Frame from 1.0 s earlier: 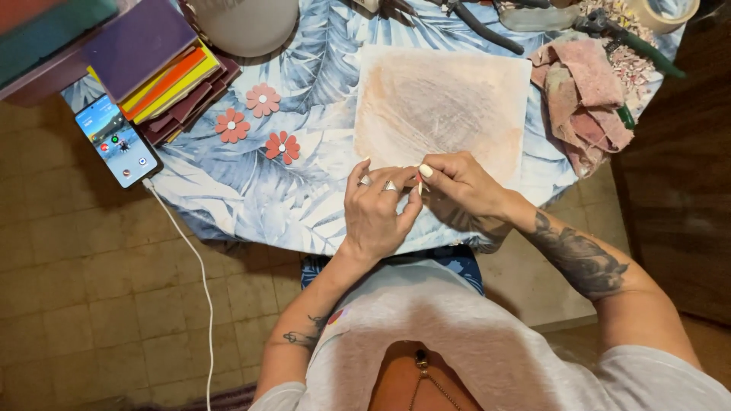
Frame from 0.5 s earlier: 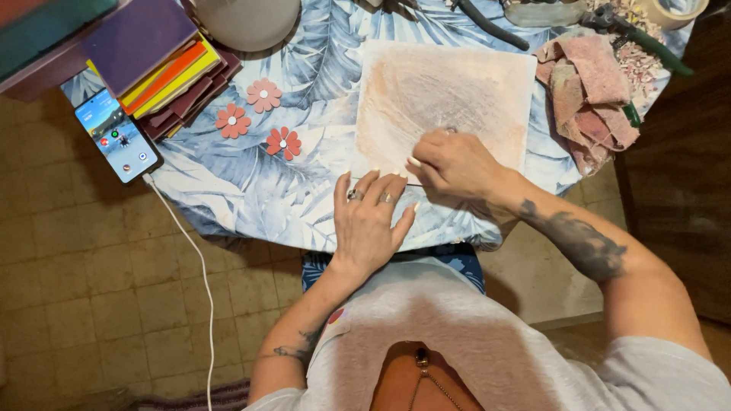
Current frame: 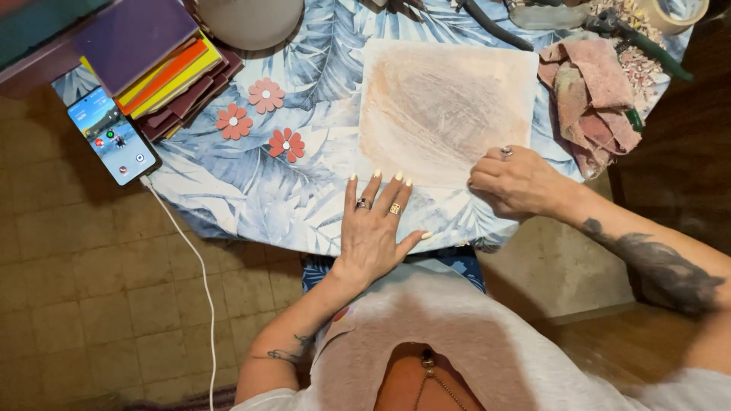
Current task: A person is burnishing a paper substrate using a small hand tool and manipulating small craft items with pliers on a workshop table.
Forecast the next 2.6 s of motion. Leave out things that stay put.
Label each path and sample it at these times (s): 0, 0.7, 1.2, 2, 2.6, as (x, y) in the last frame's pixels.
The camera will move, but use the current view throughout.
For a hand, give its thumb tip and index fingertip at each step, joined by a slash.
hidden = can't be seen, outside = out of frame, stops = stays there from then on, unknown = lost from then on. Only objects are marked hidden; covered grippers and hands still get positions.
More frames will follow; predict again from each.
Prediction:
left hand: (429, 232)/(409, 186) (427, 236)/(408, 188) (418, 194)/(417, 170) (428, 228)/(411, 179) (432, 235)/(411, 181)
right hand: (475, 190)/(483, 190) (485, 190)/(487, 188) (427, 180)/(435, 192) (454, 180)/(464, 178) (456, 196)/(469, 190)

